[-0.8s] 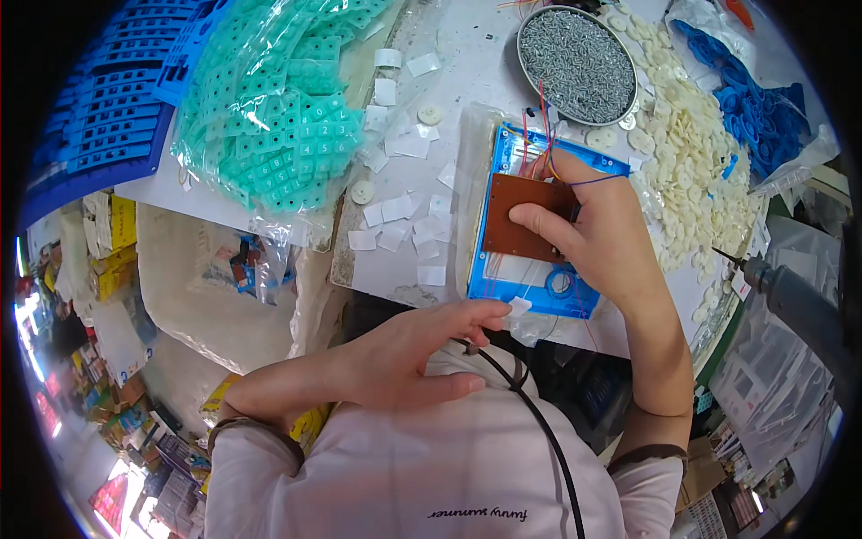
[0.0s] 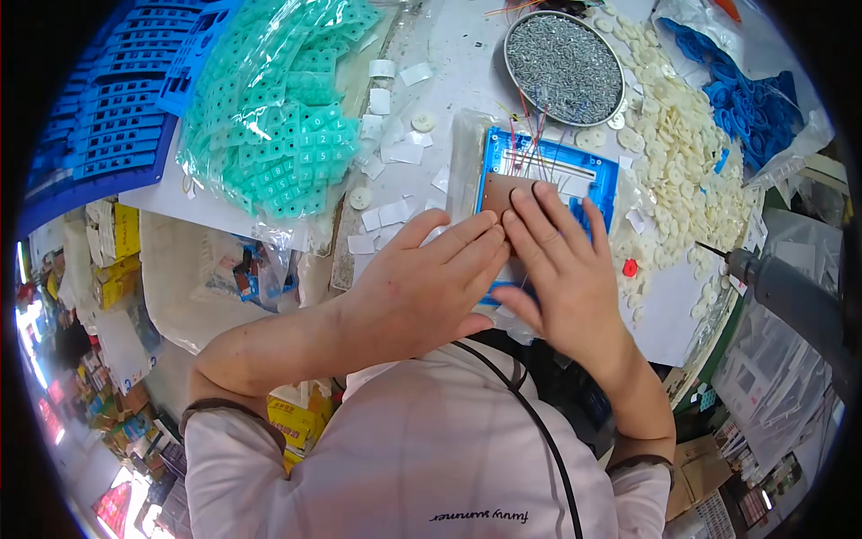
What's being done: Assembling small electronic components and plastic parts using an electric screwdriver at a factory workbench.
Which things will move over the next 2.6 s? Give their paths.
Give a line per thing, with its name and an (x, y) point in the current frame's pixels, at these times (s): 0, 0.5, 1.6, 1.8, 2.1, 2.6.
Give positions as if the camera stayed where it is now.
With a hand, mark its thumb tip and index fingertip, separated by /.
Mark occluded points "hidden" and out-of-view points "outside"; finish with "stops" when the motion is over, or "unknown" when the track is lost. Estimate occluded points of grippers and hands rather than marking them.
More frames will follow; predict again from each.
left hand: (478, 326)/(500, 253) (480, 319)/(505, 249) (464, 308)/(509, 246) (464, 308)/(513, 248) (460, 293)/(508, 249) (547, 62)/(546, 55)
right hand: (501, 290)/(515, 222) (497, 307)/(524, 229) (534, 302)/(541, 234) (532, 299)/(539, 231) (529, 293)/(535, 232) (552, 295)/(560, 241)

